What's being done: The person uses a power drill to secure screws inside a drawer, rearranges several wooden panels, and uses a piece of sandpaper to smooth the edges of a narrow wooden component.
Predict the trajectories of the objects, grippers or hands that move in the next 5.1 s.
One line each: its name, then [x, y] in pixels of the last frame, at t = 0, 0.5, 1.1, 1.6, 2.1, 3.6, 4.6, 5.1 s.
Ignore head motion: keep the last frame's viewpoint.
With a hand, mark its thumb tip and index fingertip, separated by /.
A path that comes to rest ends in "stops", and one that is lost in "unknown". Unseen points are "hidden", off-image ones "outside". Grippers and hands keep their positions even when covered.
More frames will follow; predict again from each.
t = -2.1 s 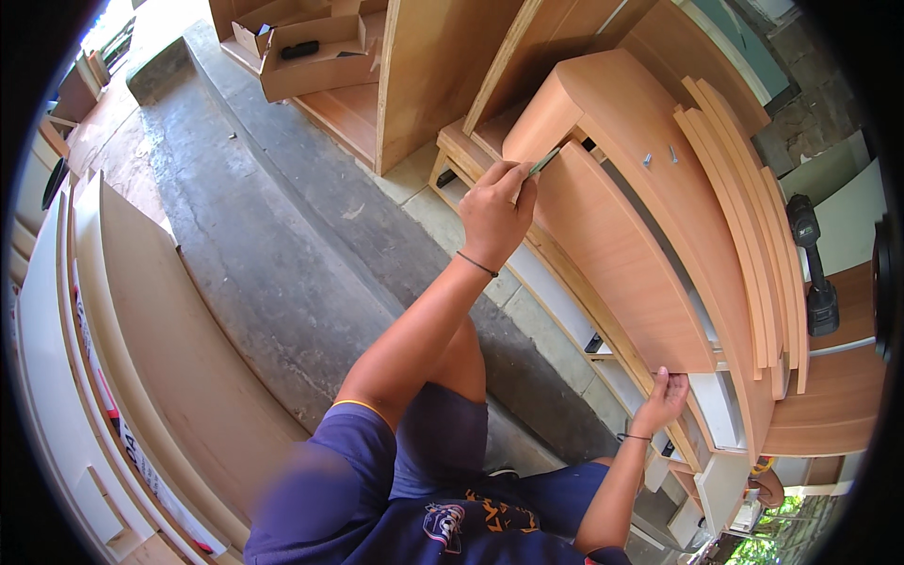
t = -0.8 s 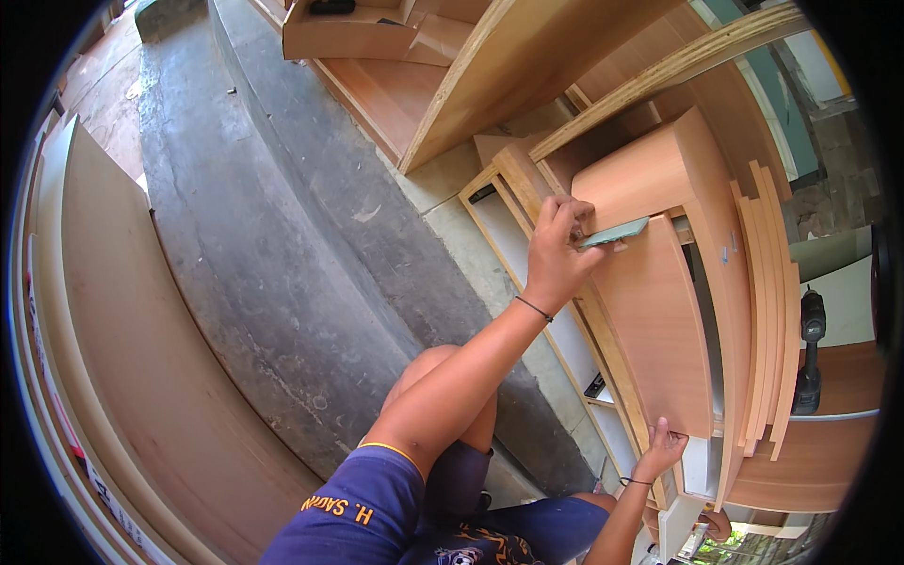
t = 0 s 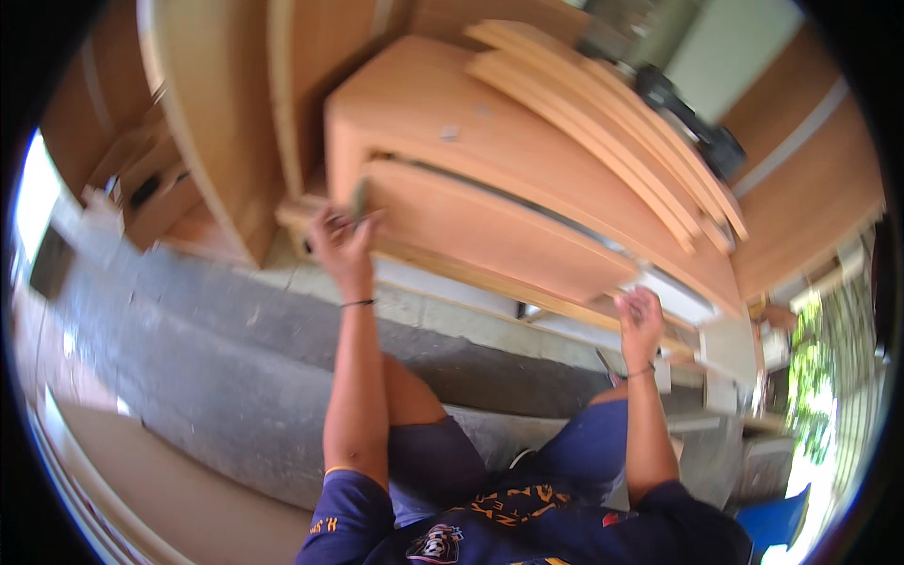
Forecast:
black cordless drill: [689, 121] [689, 121] [656, 102] [769, 179] [553, 355] [537, 361] stops
wooden drawer front panel with white back: [494, 237] [497, 241] [497, 241] [497, 241] [498, 236] [508, 240] [515, 247] [515, 247]
wooden drawer front panel with white back: [670, 147] [670, 147] [670, 147] [670, 147] [670, 147] [683, 150] [661, 326] [657, 309]
left hand: [365, 218]/[332, 209] [388, 247]/[335, 229] [468, 411]/[450, 392] [473, 388]/[452, 367] [493, 235]/[410, 189] [492, 241]/[403, 204] [602, 303]/[598, 298] [604, 289]/[584, 302]
right hand: [617, 299]/[634, 288] [749, 257]/[745, 256] [672, 127]/[662, 97] [765, 209]/[765, 188] [558, 384]/[559, 362] [731, 202]/[721, 198] [701, 362]/[706, 347] [694, 342]/[696, 331]

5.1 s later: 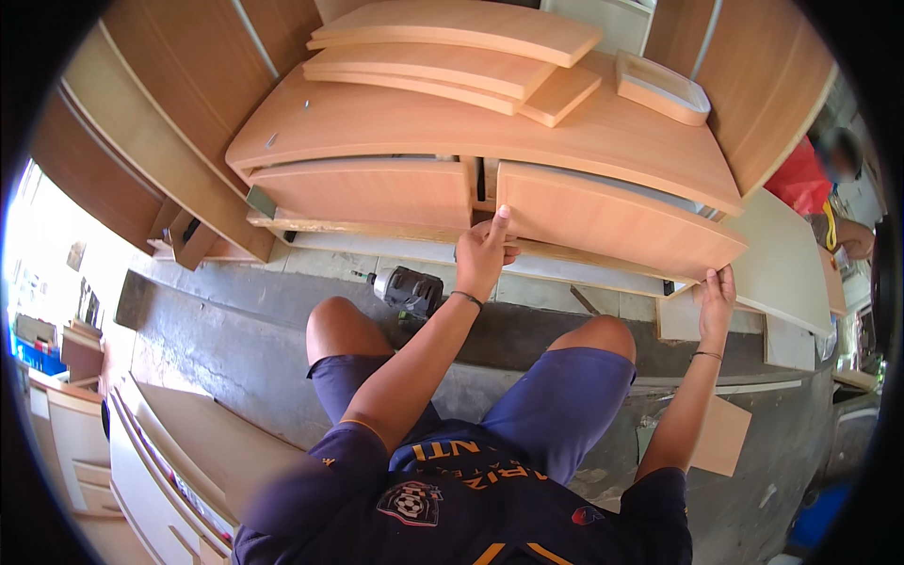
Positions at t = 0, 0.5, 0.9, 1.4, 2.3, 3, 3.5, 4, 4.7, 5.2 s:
wooden drawer front panel with white back: [616, 222] [604, 209] [596, 208] [598, 208] [602, 213] [599, 208] [583, 211] [580, 209] [599, 207] [599, 207]
left hand: [503, 207]/[510, 229] [516, 231]/[493, 215] [512, 244]/[481, 212] [517, 257]/[484, 217] [591, 253]/[597, 199] [602, 257]/[607, 201] [610, 253]/[614, 201] [602, 272]/[607, 219] [445, 198]/[433, 135] [446, 197]/[432, 133]
right hand: [711, 268]/[715, 252] [703, 252]/[705, 240] [704, 253]/[705, 243] [705, 257]/[713, 247] [696, 254]/[698, 247] [703, 256]/[708, 249] [703, 251]/[710, 240] stops

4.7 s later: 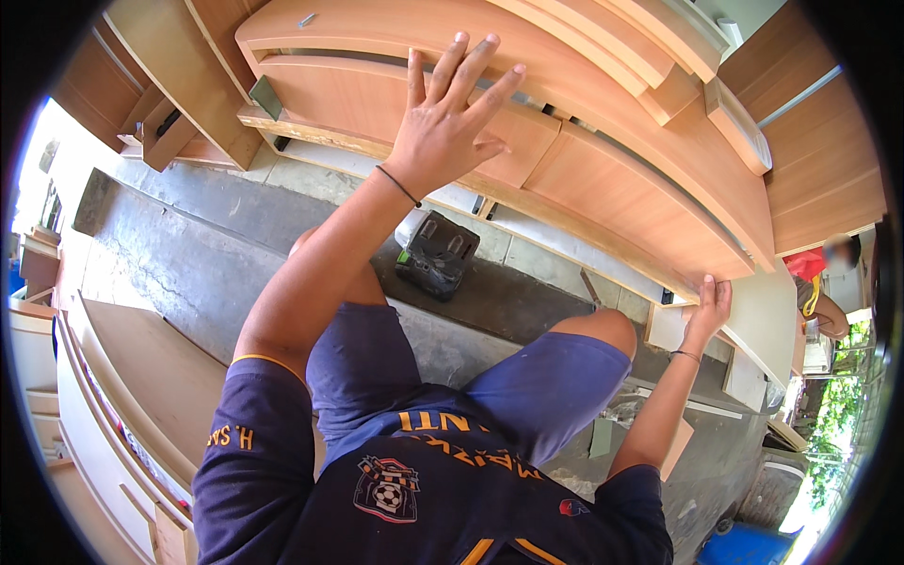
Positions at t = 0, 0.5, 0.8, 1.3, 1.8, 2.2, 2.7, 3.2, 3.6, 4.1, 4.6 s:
small green laminate square: [266, 96] [266, 96] [266, 96] [266, 96] [266, 96] [266, 96] [275, 96] [263, 99] [271, 65] outside [389, 10]
wooden drawer front panel with white back: [395, 110] [396, 110] [397, 109] [398, 108] [399, 111] [417, 113] stops
wooden drawer front panel with white back: [643, 208] [643, 207] [643, 206] [645, 205] [645, 203] [643, 210] [652, 215] [653, 221] [651, 212] [641, 212] [642, 231]
right hand: [710, 276]/[720, 268] [710, 276]/[717, 268] [709, 276]/[717, 269] [709, 277]/[717, 269] [708, 275]/[715, 269] [708, 276]/[715, 271] [715, 277]/[719, 272] [716, 279]/[719, 274] [707, 274]/[728, 271] [682, 251]/[716, 229] [685, 269]/[705, 254]

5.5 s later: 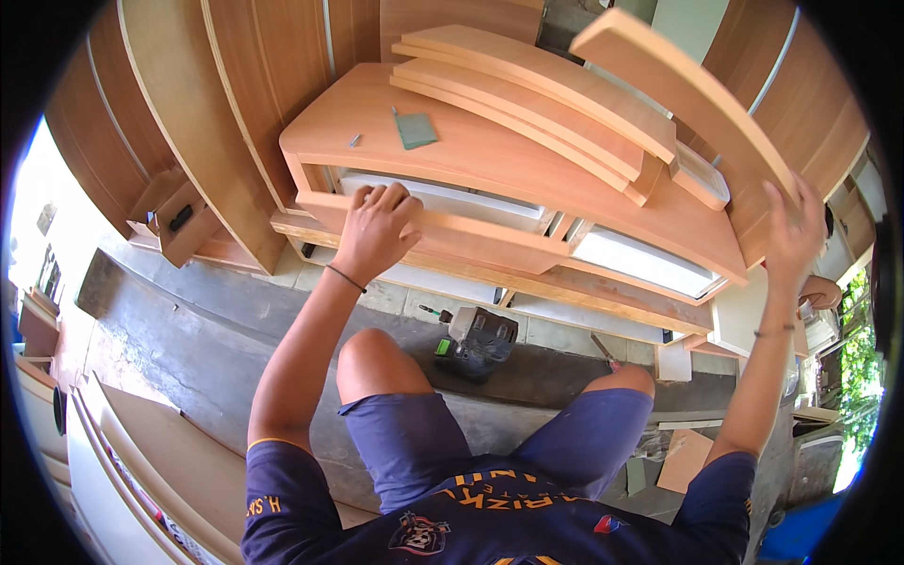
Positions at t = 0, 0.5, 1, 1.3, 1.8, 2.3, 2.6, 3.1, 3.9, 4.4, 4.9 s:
wooden drawer front panel with white back: [438, 234] [422, 263] [440, 280] [446, 272] [464, 256] [464, 96] [513, 21] [531, 43] [565, 71] [522, 55] [522, 55]
wooden drawer front panel with white back: [692, 99] [630, 97] [611, 91] [609, 94] [617, 101] [738, 83] [815, 132] [853, 256] [707, 74] [624, 77] [591, 67]
left hand: [415, 231]/[415, 209] [380, 271]/[387, 265] [366, 286]/[380, 281] [371, 263]/[376, 272] [389, 233]/[400, 232] [411, 83]/[426, 54] [485, 15]/outside [513, 38]/[522, 21] [522, 111]/[548, 73] [381, 353]/[371, 336] [398, 376]/[381, 357]
right hand: [773, 186]/[790, 174] [675, 131]/[685, 121] [657, 126]/[656, 104] [658, 131]/[657, 103] [653, 148]/[658, 122] [771, 131]/[779, 120] [852, 220]/[862, 210] [837, 308]/[853, 306] [730, 103]/[736, 90] [656, 104]/[656, 87] [632, 111]/[630, 82]

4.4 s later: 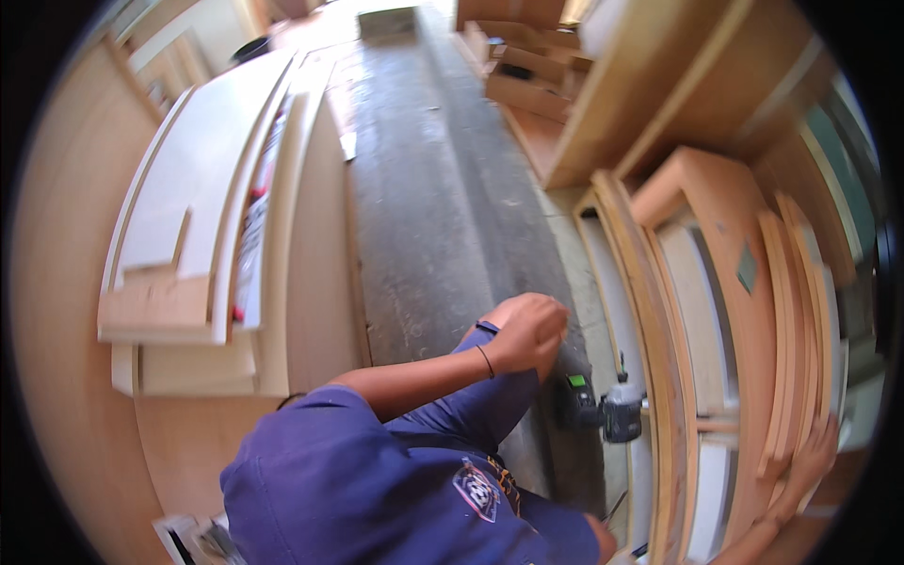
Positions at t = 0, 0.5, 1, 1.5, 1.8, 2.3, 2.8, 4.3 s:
wooden drawer front panel with white back: [833, 388] [833, 363] [833, 365] [833, 365] [833, 365] hidden hidden hidden
left hand: [559, 335]/[568, 318] [539, 356]/[547, 333] [510, 379]/[516, 343] [487, 439]/[477, 396] [468, 512]/[444, 474] outside outside unknown
right hand: [823, 427]/[834, 417] [815, 413]/[833, 398] [724, 432]/[743, 405] [715, 442]/[739, 404] [711, 461]/[728, 417] [679, 437]/[675, 408] [418, 528]/[417, 510] outside

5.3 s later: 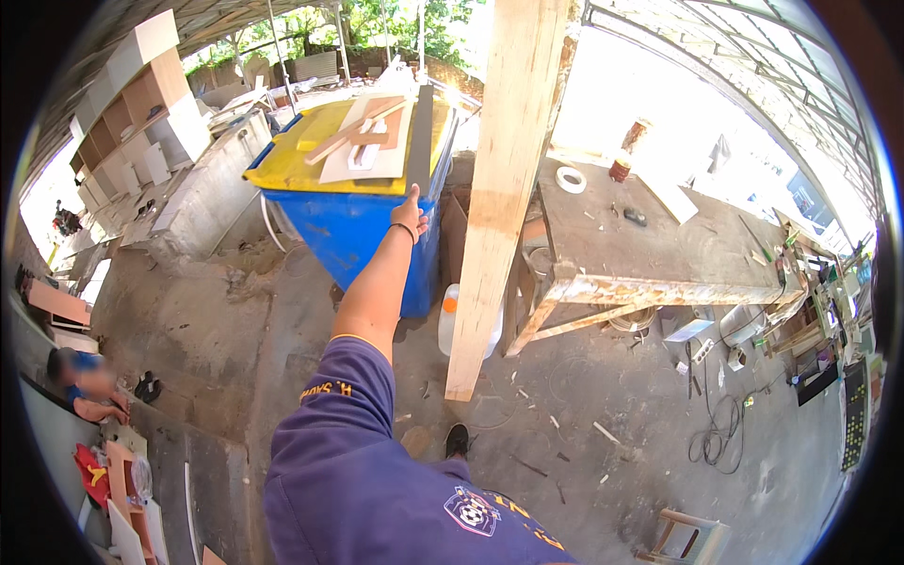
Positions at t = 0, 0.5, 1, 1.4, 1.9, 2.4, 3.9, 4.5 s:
long brown and white laminate strip: [421, 138] [430, 129] [407, 132] [332, 341] [406, 483] outside outside outside
left hand: [418, 183]/[419, 200] [429, 169]/[429, 186] [401, 171]/[399, 170] [397, 468]/[395, 455] outside outside outside outside
right hand: [538, 539]/[535, 542] [590, 465]/[589, 463] [611, 449]/[612, 445] [552, 365]/[544, 356] [388, 404]/[378, 398] outside outside outside

